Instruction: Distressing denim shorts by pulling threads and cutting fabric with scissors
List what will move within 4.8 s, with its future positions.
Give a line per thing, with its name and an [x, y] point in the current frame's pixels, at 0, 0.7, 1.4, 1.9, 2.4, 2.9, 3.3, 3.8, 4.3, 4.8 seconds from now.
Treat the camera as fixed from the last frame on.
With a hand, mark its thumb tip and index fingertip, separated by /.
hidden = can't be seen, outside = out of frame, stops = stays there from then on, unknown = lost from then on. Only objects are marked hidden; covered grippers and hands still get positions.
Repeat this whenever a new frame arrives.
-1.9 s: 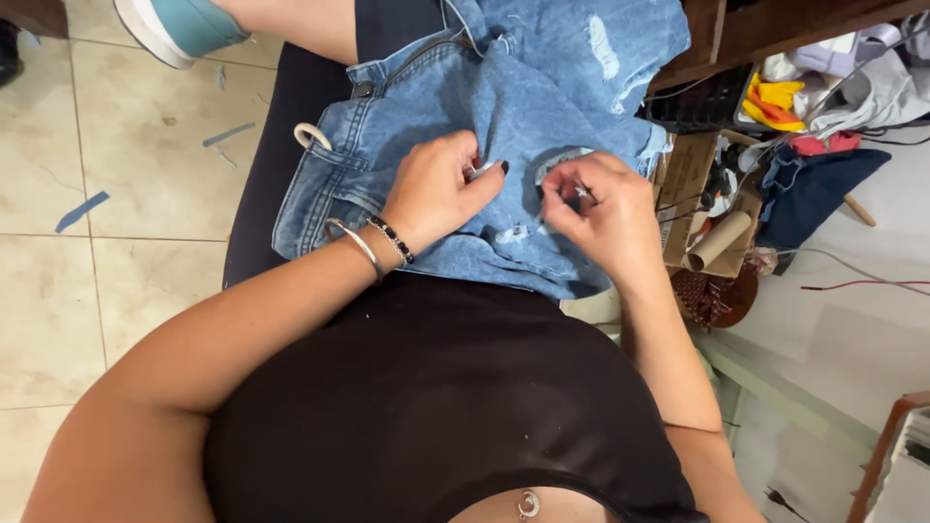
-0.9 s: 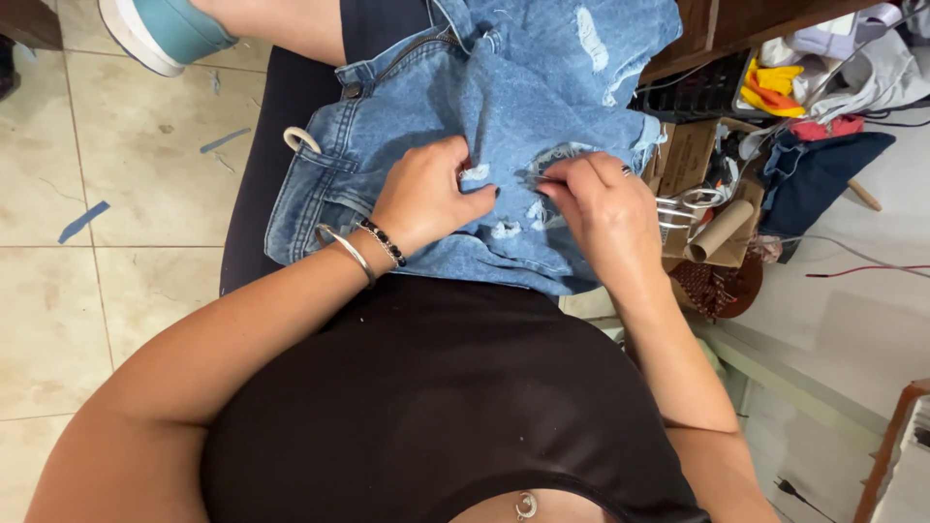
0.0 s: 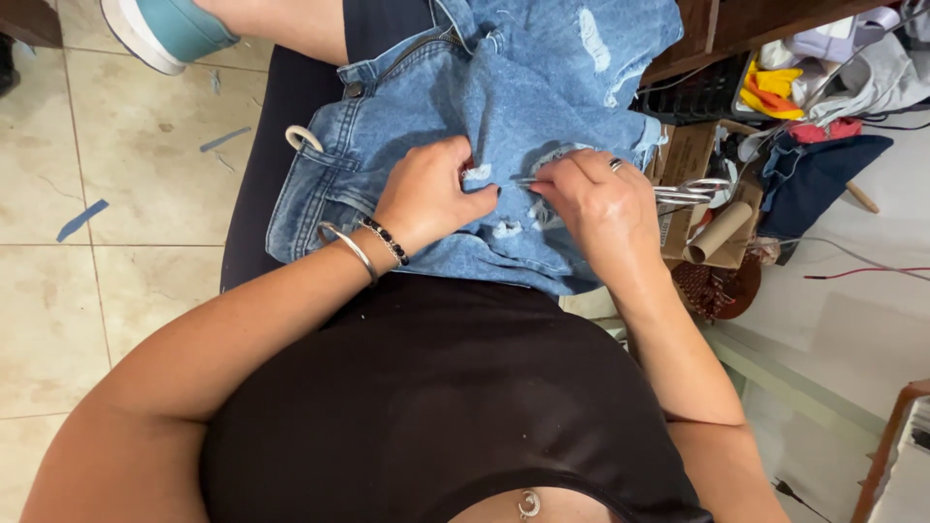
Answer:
silver metal scissors: [622, 189] [618, 191] [618, 193] [620, 193] [588, 209] [580, 201] [579, 205] [591, 193] [589, 221] [620, 240]
left hand: [502, 190]/[462, 182] [499, 191]/[462, 182] [498, 192]/[462, 182] [500, 191]/[463, 181] [500, 192]/[464, 183] [501, 194]/[466, 182] [499, 193]/[465, 181] [496, 202]/[469, 178] [491, 200]/[467, 176] [532, 211]/[531, 192]
right hand: [532, 186]/[540, 181] [530, 196]/[538, 189] [534, 200]/[542, 192] [535, 202]/[542, 194] [516, 194]/[521, 182] [514, 184]/[530, 167] [515, 184]/[528, 164] [545, 169]/[549, 153] [531, 205]/[543, 205] [556, 232]/[562, 209]

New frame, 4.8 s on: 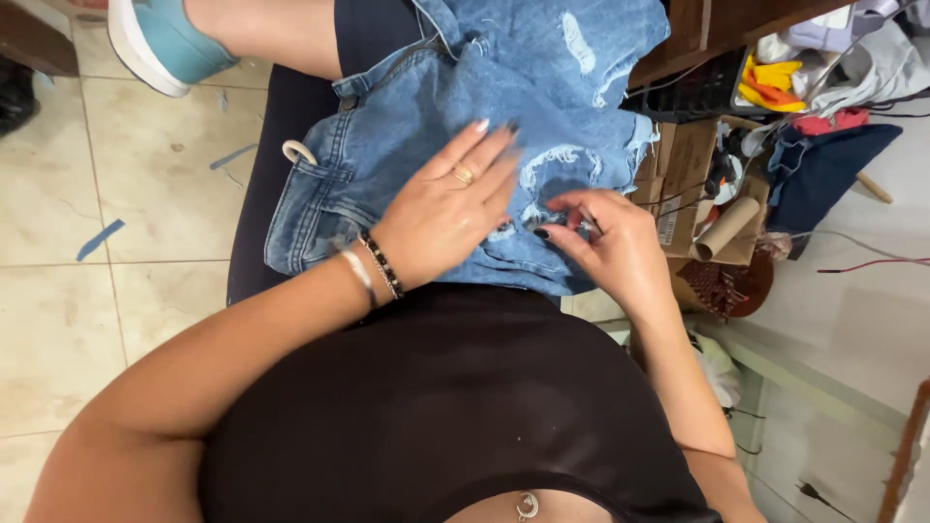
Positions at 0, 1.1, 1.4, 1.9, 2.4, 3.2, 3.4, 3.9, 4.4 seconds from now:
silver metal scissors: [607, 237] [590, 237] [586, 238] [608, 260] [605, 248] [617, 228] [609, 247] [585, 246] [618, 250]
left hand: [517, 212]/[515, 193] [498, 240]/[499, 164] [496, 239]/[499, 165] [521, 271]/[501, 261] [512, 275]/[489, 268] [515, 274]/[498, 270] [517, 272]/[501, 267] [516, 272]/[501, 267] [525, 270]/[515, 255]
right hand: [544, 232]/[549, 209] [508, 260]/[522, 220] [508, 259]/[517, 218] [552, 251]/[547, 227] [533, 255]/[534, 215] [576, 210]/[580, 204] [557, 231]/[562, 220] [538, 237]/[552, 212] [590, 245]/[587, 234]

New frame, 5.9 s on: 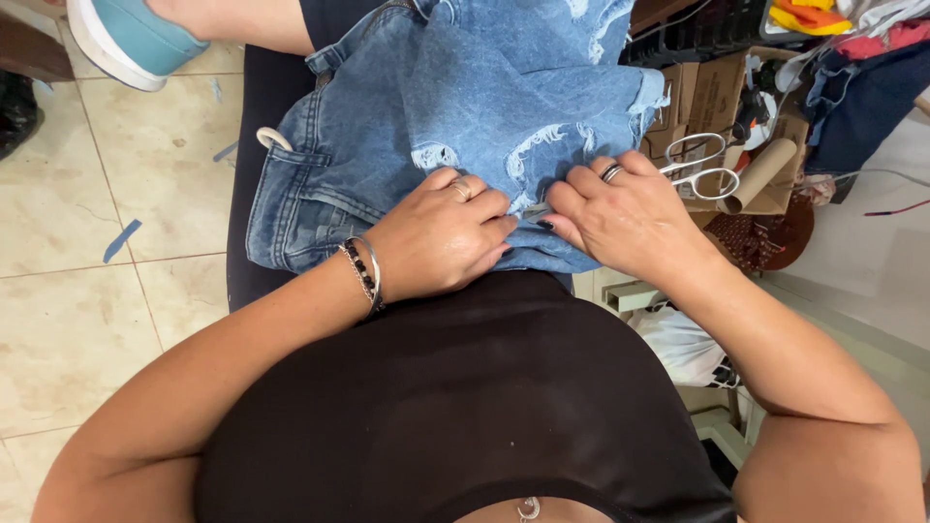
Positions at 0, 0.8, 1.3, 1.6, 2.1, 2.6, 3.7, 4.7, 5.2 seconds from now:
blue distressed denim shorts: [462, 123] [462, 122] [473, 110] [485, 114] [490, 109] [491, 112] [494, 114] [473, 112] [467, 117]
silver metal scissors: [632, 189] [630, 189] [646, 246] [652, 270] [661, 266] [626, 255] [590, 232] [600, 237] [623, 224]
left hand: [511, 245]/[501, 227] [510, 246]/[498, 230] [529, 208]/[519, 211] [535, 198]/[525, 201] [519, 219]/[527, 210] [535, 189]/[526, 187] [554, 182]/[524, 195] [507, 253]/[494, 214] [499, 199]/[489, 130]
right hand: [546, 220]/[571, 204] [542, 230]/[567, 212] [685, 208]/[663, 219] [598, 306]/[575, 284] [675, 281]/[652, 266] [628, 304]/[633, 262] [598, 258]/[619, 231] [640, 321]/[613, 296] [640, 277]/[624, 278]

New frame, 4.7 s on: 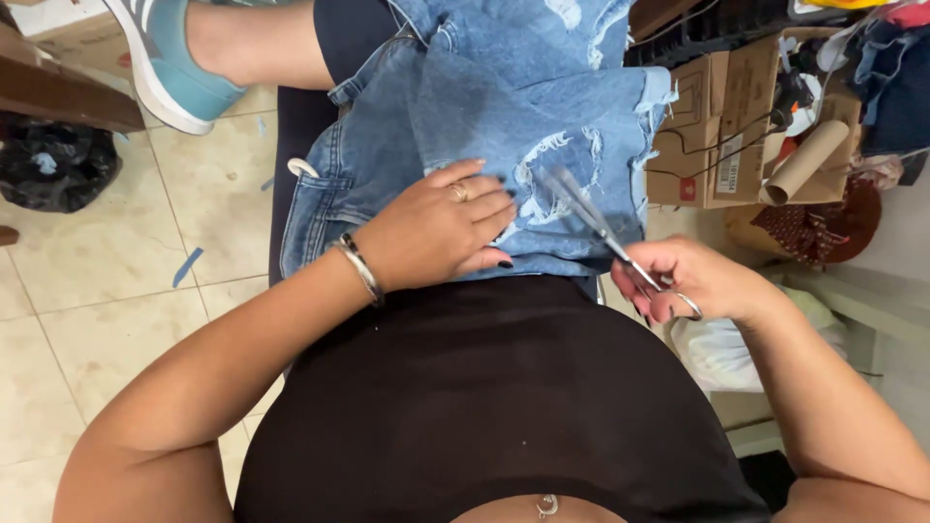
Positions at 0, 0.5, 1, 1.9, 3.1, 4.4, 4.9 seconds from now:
blue distressed denim shorts: [474, 131] [469, 135] [481, 124] [495, 118] [497, 116] [520, 100] [525, 103]
silver metal scissors: [610, 240] [634, 226] [654, 180] [630, 184] [730, 117] [741, 56] [711, 50]
left hand: [515, 261]/[501, 224] [506, 210]/[490, 146] [518, 190]/[531, 104] [543, 145]/[586, 76] [554, 144]/[580, 83] [606, 57]/[613, 72] [631, 80]/[618, 94]
right hand: [653, 322]/[630, 299] [653, 278]/[641, 280] [670, 239]/[652, 234] [693, 231]/[628, 247] [658, 178]/[662, 179] [654, 95]/[691, 94] [631, 119]/[675, 103]

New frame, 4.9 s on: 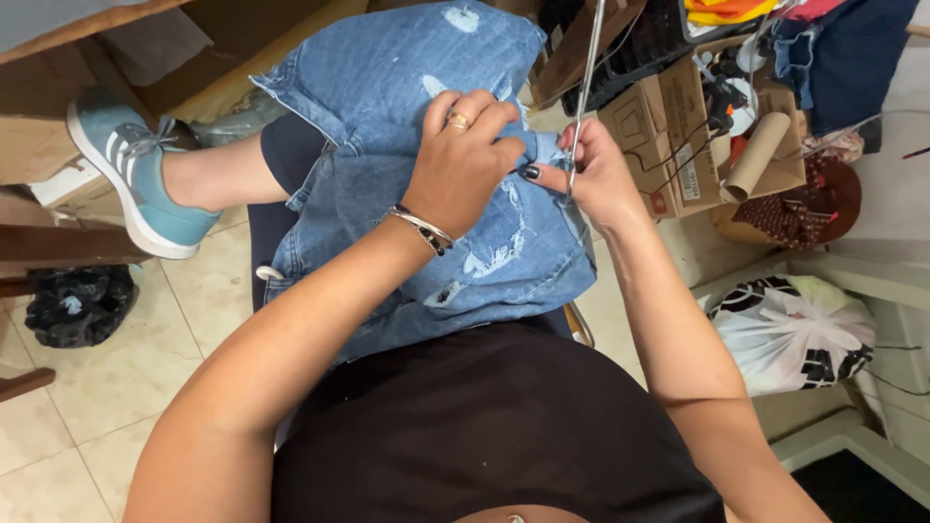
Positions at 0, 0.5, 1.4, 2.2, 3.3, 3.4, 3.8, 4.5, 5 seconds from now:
blue distressed denim shorts: [433, 177] [429, 180] [426, 180] [426, 184] [434, 183] [433, 184] [429, 185] [420, 193] [413, 199]
silver metal scissors: [583, 99] [591, 89] [639, 115] [645, 135] [586, 250] [584, 246] [604, 236] [573, 225] [571, 291]
left hand: [511, 143]/[503, 156] [522, 147]/[519, 163] [489, 201]/[492, 173] [533, 222]/[532, 214] [529, 192]/[517, 212] [525, 191]/[514, 214] [514, 157]/[551, 148] [505, 233]/[503, 230] [493, 213]/[480, 231]
right hand: [534, 168]/[568, 147] [555, 165]/[571, 139] [565, 176]/[600, 150] [601, 195]/[624, 184] [595, 302]/[623, 257] [588, 296]/[622, 252] [593, 293]/[622, 252] [561, 276]/[579, 260] [621, 328]/[603, 332]

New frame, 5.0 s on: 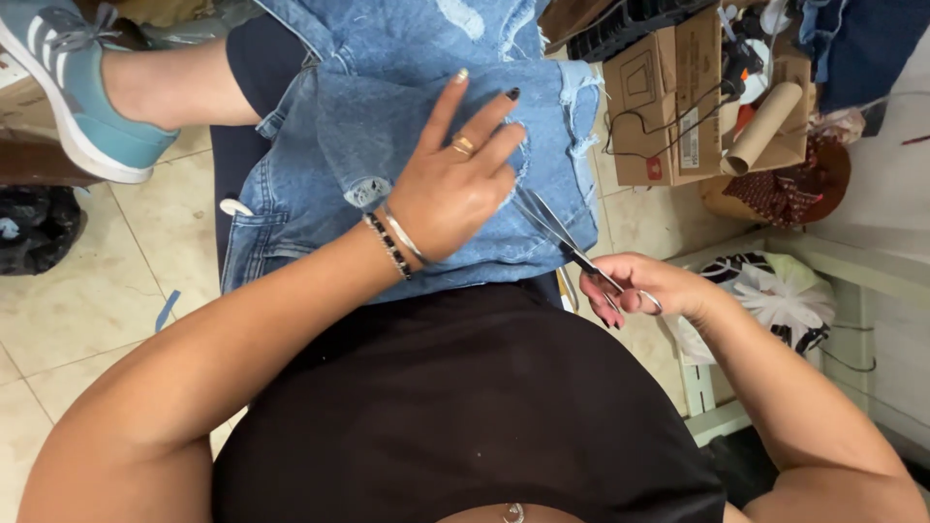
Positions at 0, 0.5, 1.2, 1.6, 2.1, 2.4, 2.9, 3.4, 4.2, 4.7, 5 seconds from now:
blue distressed denim shorts: [416, 137] [414, 137] [411, 141] [401, 147] [392, 151] [378, 161] [372, 165] [353, 164] [398, 130] [438, 128] [441, 126]
silver metal scissors: [578, 257] [604, 241] [581, 247] [560, 256] [595, 242] [582, 254] [572, 245] [569, 201] [579, 191] [617, 14] outside
left hand: [505, 163]/[489, 183] [512, 198]/[494, 189] [489, 183]/[466, 200] [462, 230]/[450, 197] [473, 199]/[487, 197] [461, 122]/[450, 164] [440, 194]/[426, 199] [449, 166]/[445, 176] [499, 209]/[495, 171] [473, 82]/[449, 84] [484, 68]/[482, 47]
right hand: [632, 301]/[605, 303] [663, 284]/[622, 286] [637, 290]/[608, 294] [618, 291]/[593, 297] [656, 292]/[622, 290] [620, 310]/[618, 295] [590, 313]/[608, 276] [565, 278]/[585, 244] [572, 259]/[600, 232] [559, 79]/[600, 49] [588, 69]/[620, 39]

